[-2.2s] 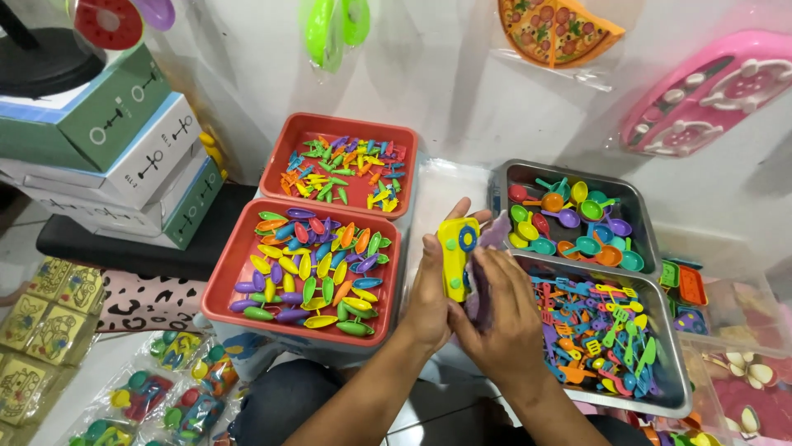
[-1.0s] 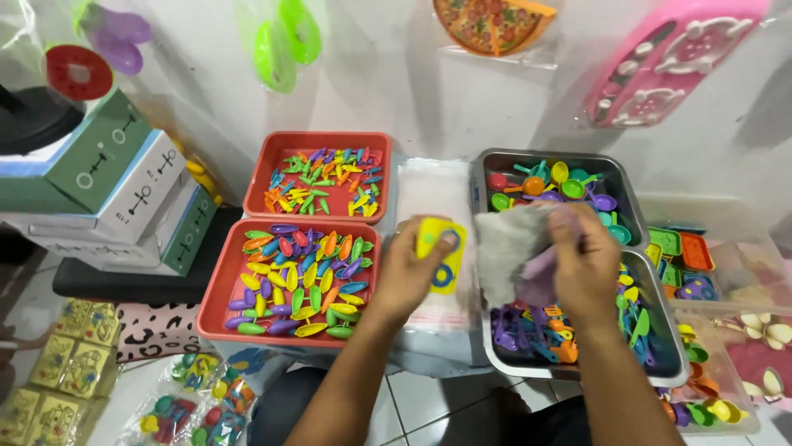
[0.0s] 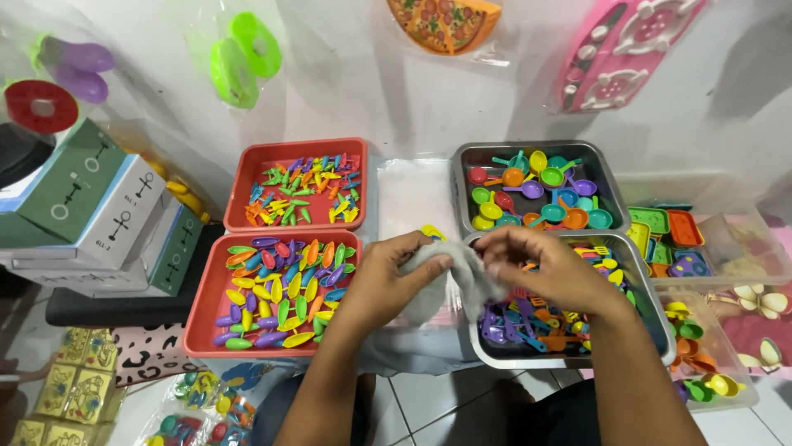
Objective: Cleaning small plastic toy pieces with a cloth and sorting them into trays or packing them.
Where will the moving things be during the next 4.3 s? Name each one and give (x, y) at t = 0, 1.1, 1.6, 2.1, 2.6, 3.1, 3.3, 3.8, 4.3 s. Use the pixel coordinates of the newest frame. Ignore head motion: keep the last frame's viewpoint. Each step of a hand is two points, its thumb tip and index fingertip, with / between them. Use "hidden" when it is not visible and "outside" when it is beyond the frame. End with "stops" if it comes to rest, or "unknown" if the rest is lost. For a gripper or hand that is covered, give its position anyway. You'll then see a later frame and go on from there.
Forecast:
purple and grey cloth: (455, 273) (454, 251) (457, 262) (400, 219) (374, 215) (403, 196) (395, 203) (366, 235) (429, 247)
small orange toy cup: hidden hidden hidden hidden hidden (733, 343) (725, 290) (412, 193) (457, 238)
left hand: (444, 268)/(442, 261) (428, 227)/(444, 238) (431, 261)/(435, 245) (390, 227)/(392, 211) (372, 217)/(373, 199) (385, 196)/(399, 181) (376, 189)/(376, 202) (367, 228)/(380, 262) (400, 261)/(435, 245)
right hand: (495, 275)/(477, 256) (440, 274)/(441, 267) (461, 282)/(473, 259) (597, 266)/(608, 225) (791, 359)/outside (727, 356)/(732, 368) (716, 309)/(726, 305) (402, 220)/(407, 182) (451, 264)/(465, 217)

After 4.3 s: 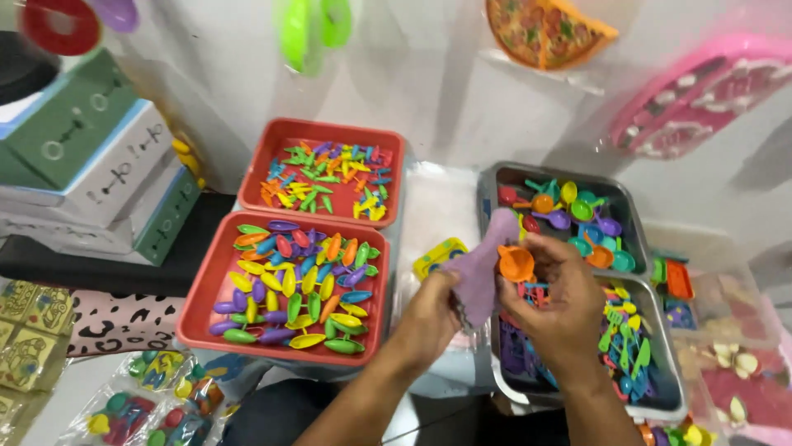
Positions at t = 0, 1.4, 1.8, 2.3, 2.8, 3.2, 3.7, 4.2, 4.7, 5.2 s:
purple and grey cloth: (480, 266) (489, 321) (496, 306) (489, 268) (513, 289) (492, 289) (489, 302) (479, 285) (499, 316) (496, 298)
small orange toy cup: (515, 263) (523, 313) (507, 284) (505, 280) (517, 305) (504, 264) (499, 287) (504, 297) (507, 298) (507, 291)
left hand: (451, 276)/(483, 265) (483, 313)/(497, 294) (497, 288)/(497, 285) (486, 273)/(485, 258) (507, 295)/(516, 268) (490, 271)/(489, 263) (492, 291)/(490, 270) (477, 276)/(478, 252) (490, 288)/(498, 279) (488, 280)/(496, 260)
right hand: (502, 287)/(528, 243) (532, 338)/(525, 296) (504, 306)/(513, 274) (494, 298)/(504, 260) (526, 297)/(505, 288) (520, 279)/(510, 263) (500, 302)/(501, 268) (506, 305)/(503, 277) (511, 287)/(493, 295) (516, 278)/(499, 287)

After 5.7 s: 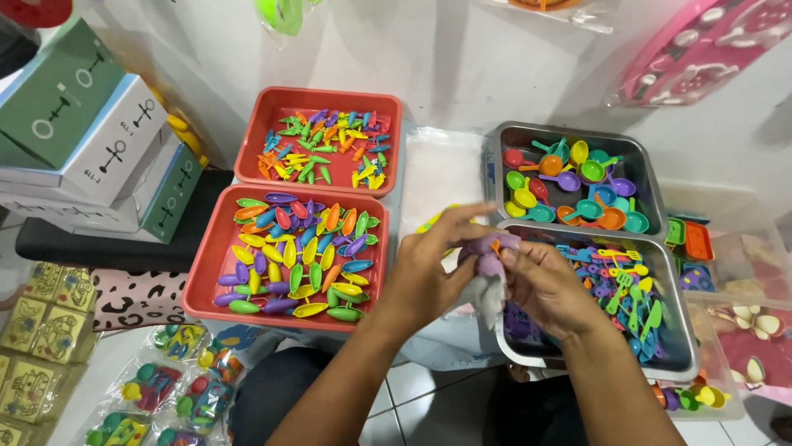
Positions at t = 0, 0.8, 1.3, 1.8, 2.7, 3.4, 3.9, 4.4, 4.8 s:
purple and grey cloth: (488, 270) (481, 247) (472, 273) (467, 250) (480, 250) (386, 194) (443, 214) (486, 323) (422, 218)
small orange toy cup: (497, 247) (504, 245) (478, 268) (507, 242) (504, 244) (450, 209) (447, 205) (443, 199) (443, 199)
left hand: (481, 253)/(493, 209) (482, 244)/(468, 198) (474, 255)/(473, 239) (467, 239)/(476, 234) (474, 250)/(490, 241) (396, 191)/(386, 179) (434, 212)/(432, 194) (488, 338)/(480, 239) (414, 206)/(422, 218)
right hand: (503, 251)/(495, 265) (493, 261)/(498, 215) (465, 280)/(471, 247) (490, 266)/(521, 235) (491, 259)/(504, 225) (462, 226)/(463, 197) (491, 201)/(486, 193) (501, 302)/(500, 284) (623, 193)/(621, 197)

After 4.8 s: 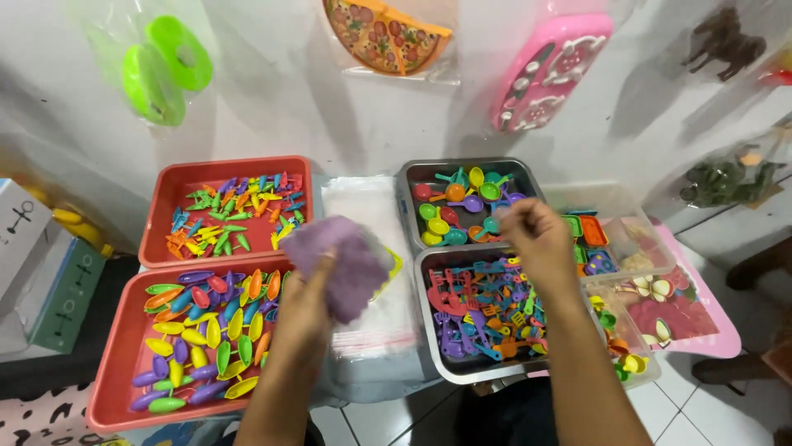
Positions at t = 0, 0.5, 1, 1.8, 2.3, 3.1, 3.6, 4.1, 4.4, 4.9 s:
purple and grey cloth: (339, 264) (281, 245) (325, 247) (330, 245) (364, 253) (402, 286) (379, 272) (382, 268) (381, 277) (392, 267)
teal toy frying pan: (491, 225) hidden hidden (476, 228) (468, 209) hidden hidden (383, 254) (395, 264) (398, 250)
red toy frying pan: (449, 216) (449, 216) (445, 202) (434, 208) stops
left hand: (329, 253)/(340, 263) (276, 227)/(282, 228) (329, 241)/(337, 243) (328, 243)/(330, 241) (369, 242)/(367, 266) (389, 275)/(392, 281) (374, 260)/(369, 278) (371, 260)/(379, 279) (382, 270)/(382, 276) (388, 255)/(399, 274)
right hand: (501, 213)/(500, 217) (474, 228)/(479, 227) (465, 212)/(463, 204) (492, 228)/(478, 218) (485, 206)/(486, 210) (416, 280)/(415, 285) (405, 286)/(395, 287) (395, 284)/(385, 283) (404, 290)/(396, 297) (405, 278)/(396, 284)

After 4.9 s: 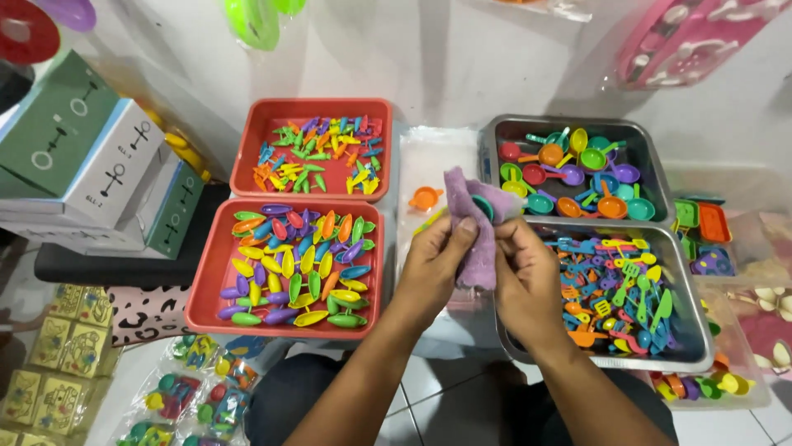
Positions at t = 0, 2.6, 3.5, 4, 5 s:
purple and grey cloth: (475, 227) (394, 182) (440, 201) (473, 247) (496, 246)
teal toy frying pan: (483, 207) (447, 162) stops
blue toy utensil set: hidden hidden (599, 222) (502, 243) (517, 240)
left hand: (472, 212)/(481, 236) (372, 171)/(389, 165) (430, 188)/(449, 194) (491, 254)/(481, 257) (493, 242)/(507, 243)
right hand: (487, 239)/(476, 244) (590, 314)/(594, 304) (628, 233)/(624, 218) (500, 234)/(499, 209) (518, 220)/(520, 204)

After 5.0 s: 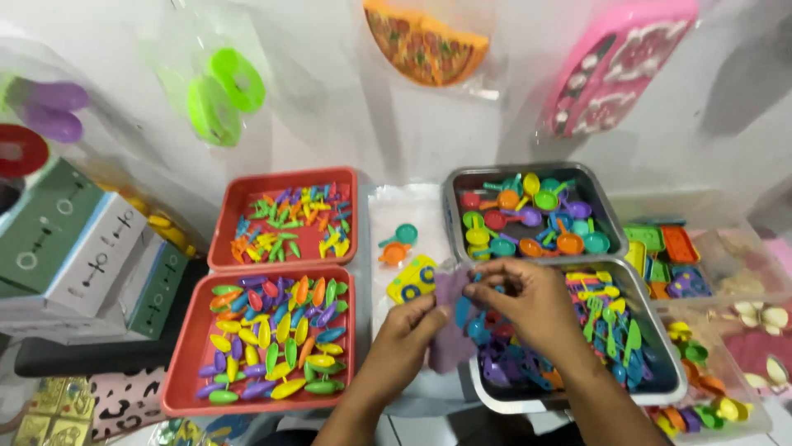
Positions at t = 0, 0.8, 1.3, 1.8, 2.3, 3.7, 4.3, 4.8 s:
purple and grey cloth: (452, 317) (446, 303) (449, 312) (447, 322) (457, 320) (448, 305) (438, 295) (441, 299)
blue toy utensil set: (471, 310) (465, 321) (462, 319) (474, 328) (479, 321) (482, 282) (457, 299) (462, 291)
left hand: (447, 314)/(462, 314) (435, 302)/(441, 303) (434, 301)/(457, 302) (462, 329)/(455, 323) (461, 329)/(462, 305) (442, 302)/(444, 296) (433, 299)/(439, 302) (454, 300)/(447, 300)
right hand: (470, 291)/(471, 275) (482, 293)/(478, 282) (468, 297)/(466, 291) (466, 301)/(465, 295) (471, 294)/(472, 286) (505, 268)/(501, 259) (466, 291)/(472, 279) (472, 295)/(473, 292)

